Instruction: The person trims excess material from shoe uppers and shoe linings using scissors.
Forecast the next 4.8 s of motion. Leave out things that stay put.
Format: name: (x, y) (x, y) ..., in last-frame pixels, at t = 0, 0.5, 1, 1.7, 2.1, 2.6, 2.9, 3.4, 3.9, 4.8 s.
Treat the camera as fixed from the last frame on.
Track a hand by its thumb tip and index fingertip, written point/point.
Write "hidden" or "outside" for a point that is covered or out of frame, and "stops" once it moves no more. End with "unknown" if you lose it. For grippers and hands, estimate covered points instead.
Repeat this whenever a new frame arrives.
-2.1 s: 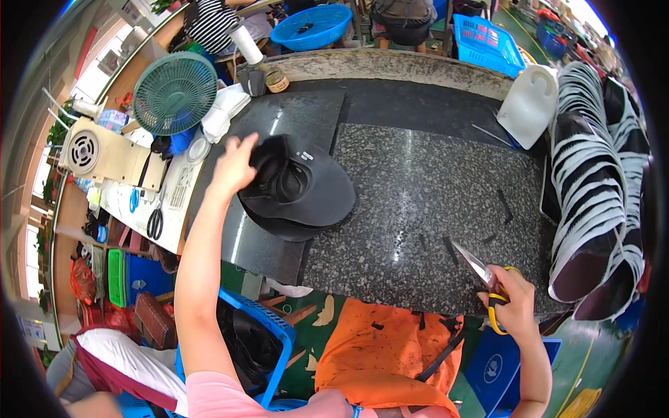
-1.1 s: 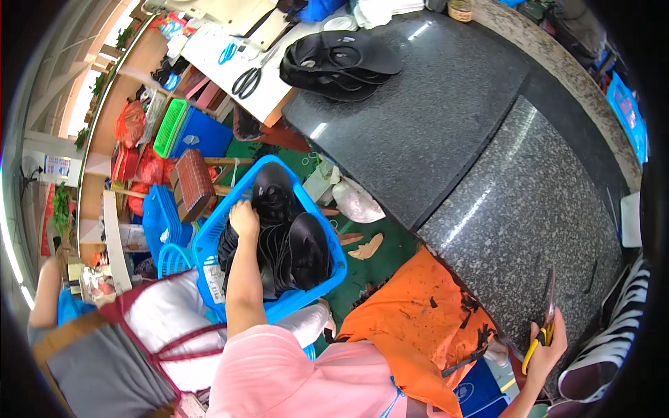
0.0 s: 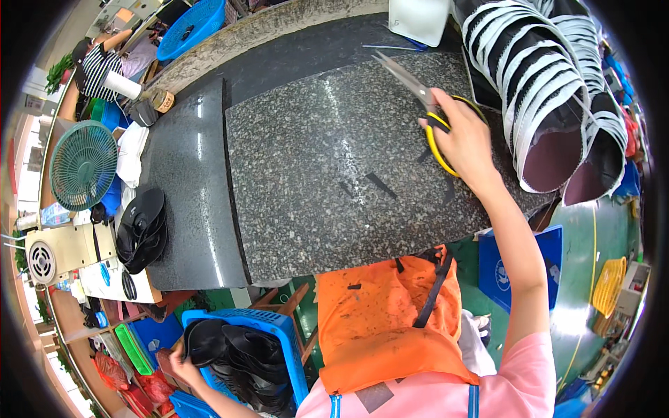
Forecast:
yellow-handled scissors: (431, 110) (414, 212) (449, 211) (381, 213) (387, 218) (405, 231) (405, 236) (416, 239) (447, 242) (442, 238)
stack of black shoe uppers: (209, 343) (227, 284) (312, 140) stops
black leather shoe upper: hidden hidden (326, 180) (327, 181) (328, 181) (358, 189) (361, 195) (365, 203) (376, 220) (359, 226)
left hand: (188, 355)/(181, 348) (159, 220)/(171, 205) (278, 196)/(258, 192) (273, 171)/(264, 162) (268, 169)/(256, 168) (324, 222)/(298, 192) (335, 233)/(307, 204) (337, 236)/(302, 207) (342, 240)/(325, 217) (317, 241)/(310, 214)
right hand: (428, 121)/(434, 93) (418, 235)/(411, 200) (438, 235)/(442, 193) (388, 232)/(387, 204) (391, 242)/(391, 209) (406, 263)/(415, 219) (406, 266)/(411, 222) (428, 266)/(423, 220) (464, 264)/(451, 217) (464, 254)/(459, 225)

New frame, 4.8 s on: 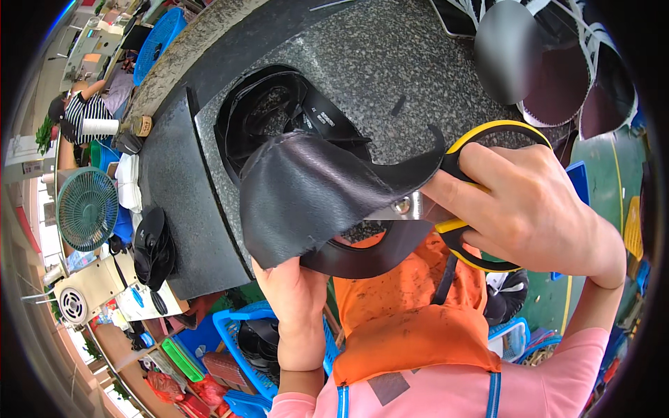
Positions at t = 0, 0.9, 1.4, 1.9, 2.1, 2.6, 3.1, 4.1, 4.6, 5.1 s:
yellow-handled scissors: (429, 204) (437, 254) (447, 289) (450, 296) (448, 296) (414, 257) (467, 252) (423, 204) (435, 225) (433, 227)
black leather shoe upper: (334, 204) (328, 233) (328, 249) (333, 259) (334, 255) (339, 208) (374, 214) (331, 199) (342, 214) (376, 223)
left hand: (285, 232)/(275, 203) (271, 259)/(282, 205) (268, 261)/(274, 219) (271, 262)/(291, 217) (269, 265)/(292, 218) (278, 233)/(281, 203) (324, 230)/(299, 189) (262, 253)/(294, 240) (288, 295)/(321, 255) (330, 301)/(360, 262)
right hand: (464, 219)/(445, 185) (447, 258)/(427, 234) (450, 263)/(441, 246) (445, 268)/(436, 250) (431, 264)/(395, 218) (410, 273)/(392, 217) (455, 238)/(444, 209) (454, 225)/(404, 173) (472, 228)/(410, 192) (455, 222)/(404, 197)

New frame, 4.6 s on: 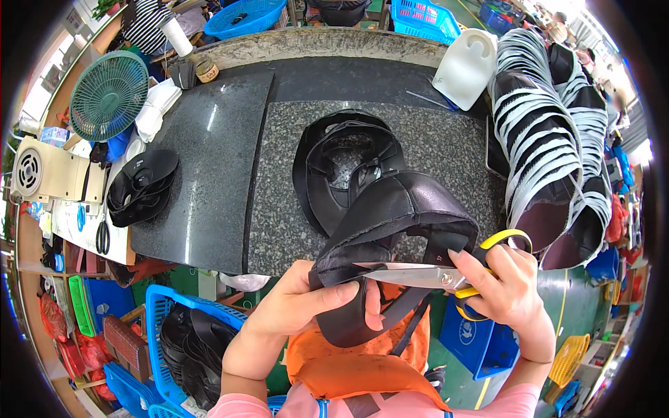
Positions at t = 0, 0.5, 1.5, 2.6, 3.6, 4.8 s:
yellow-handled scissors: (452, 278) (452, 278) (459, 232) (457, 274) (449, 290) (442, 296)
black leather shoe upper: (387, 251) (402, 268) (400, 275) (355, 279) (360, 281) (344, 287)
left hand: (358, 288)/(388, 268) (382, 304)/(405, 284) (390, 254)/(407, 237) (367, 257)/(383, 196) (371, 262)/(390, 217) (359, 277)/(382, 220)
right hand: (467, 289)/(454, 251) (459, 283)/(451, 252) (430, 264)/(443, 221) (468, 293)/(466, 251) (466, 289)/(457, 267) (457, 292)/(451, 269)

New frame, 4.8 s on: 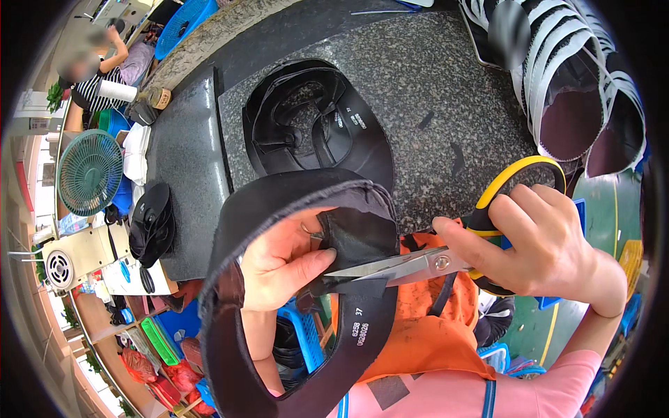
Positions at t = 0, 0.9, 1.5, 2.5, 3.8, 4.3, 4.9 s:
yellow-handled scissors: (450, 260) (450, 273) (473, 168) (448, 228) (378, 156) (399, 137) (467, 236)
black leather shoe upper: (308, 282) (314, 281) (356, 203) (337, 227) (353, 218) (421, 240) (385, 246)
left hand: (331, 261)/(333, 185) (312, 278)/(309, 226) (302, 220)/(291, 164) (248, 240)/(276, 169) (263, 228)/(260, 178) (360, 195)/(378, 179) (336, 220)/(350, 211)
right hand: (474, 246)/(451, 223) (482, 255)/(449, 235) (467, 228)/(460, 194) (481, 250)/(445, 194) (383, 199)/(375, 143) (452, 164)/(421, 115) (481, 238)/(475, 214)

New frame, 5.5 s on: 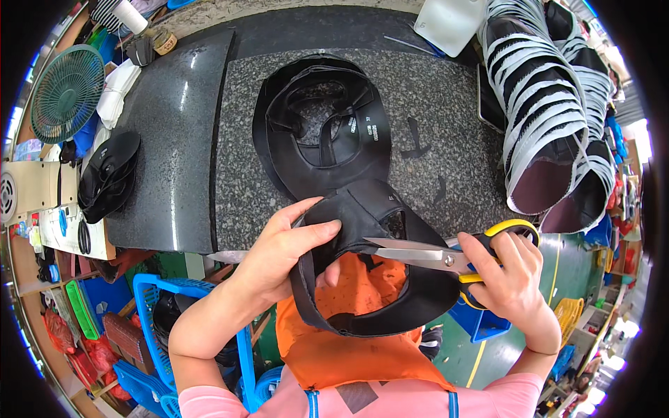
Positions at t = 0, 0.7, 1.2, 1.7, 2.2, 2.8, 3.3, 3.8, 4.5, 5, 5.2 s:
yellow-handled scissors: (455, 260) (459, 272) (461, 278) (461, 282) (451, 269) (468, 216) (458, 227) (454, 244) (412, 161) (412, 153) (415, 187)
black leather shoe upper: (373, 258) (378, 271) (364, 281) (364, 301) (356, 306) (150, 155) (109, 171) (115, 181) (105, 184) stops
black leather shoe upper: hidden hidden hidden hidden hidden hidden (330, 145) (330, 145) (359, 158) (360, 184) (366, 199)
left hand: (337, 224)/(346, 212) (352, 238)/(359, 222) (362, 253)/(366, 238) (372, 265)/(379, 257) (370, 270)/(377, 262) (114, 125)/(121, 95) (86, 193)/(81, 184) (97, 171)/(86, 160) (315, 112)/(330, 95) (342, 145)/(347, 148) (326, 162)/(339, 153)
right hand: (477, 276)/(466, 236) (476, 277)/(467, 244) (482, 283)/(467, 250) (482, 275)/(465, 249) (464, 271)/(448, 243) (455, 241)/(453, 206) (449, 249)/(452, 219) (439, 265)/(447, 229) (393, 183)/(406, 155) (393, 181)/(414, 139) (410, 220)/(430, 171)

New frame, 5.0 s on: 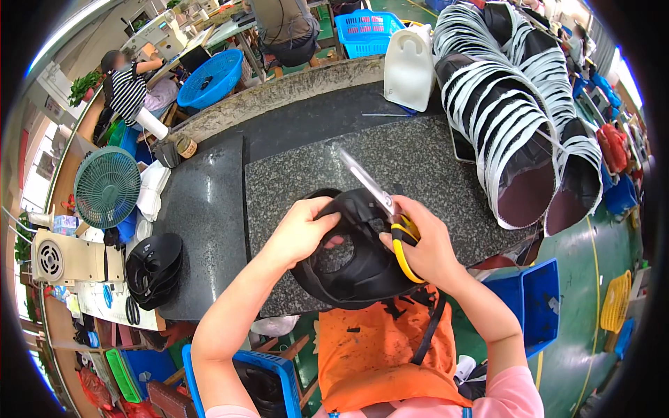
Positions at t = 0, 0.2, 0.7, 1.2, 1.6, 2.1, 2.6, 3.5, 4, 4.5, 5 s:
yellow-handled scissors: (393, 214) (400, 241) (420, 269) (426, 275) (430, 276) (430, 277) (431, 283) (454, 295) (458, 291) (461, 303) (464, 305)
black leather shoe upper: (358, 249) (364, 259) (371, 287) (378, 292) (381, 292) (381, 294) (385, 301) (377, 339) (377, 332) (378, 326) (382, 326)
left hand: (341, 221)/(346, 222) (331, 237)/(340, 228) (342, 278)/(348, 260) (348, 283)/(345, 264) (352, 287)/(348, 268) (350, 292)/(343, 277) (363, 304)/(363, 284) (373, 304)/(379, 300) (370, 293)/(379, 288) (371, 298)/(374, 280) (373, 298)/(376, 281)
right hand: (383, 240)/(392, 203) (404, 267)/(407, 226) (438, 286)/(420, 250) (447, 290)/(425, 257) (455, 288)/(429, 256) (457, 291)/(431, 258) (458, 296)/(428, 260) (469, 285)/(445, 277) (477, 292)/(450, 275) (481, 299)/(461, 278) (483, 300)/(462, 280)

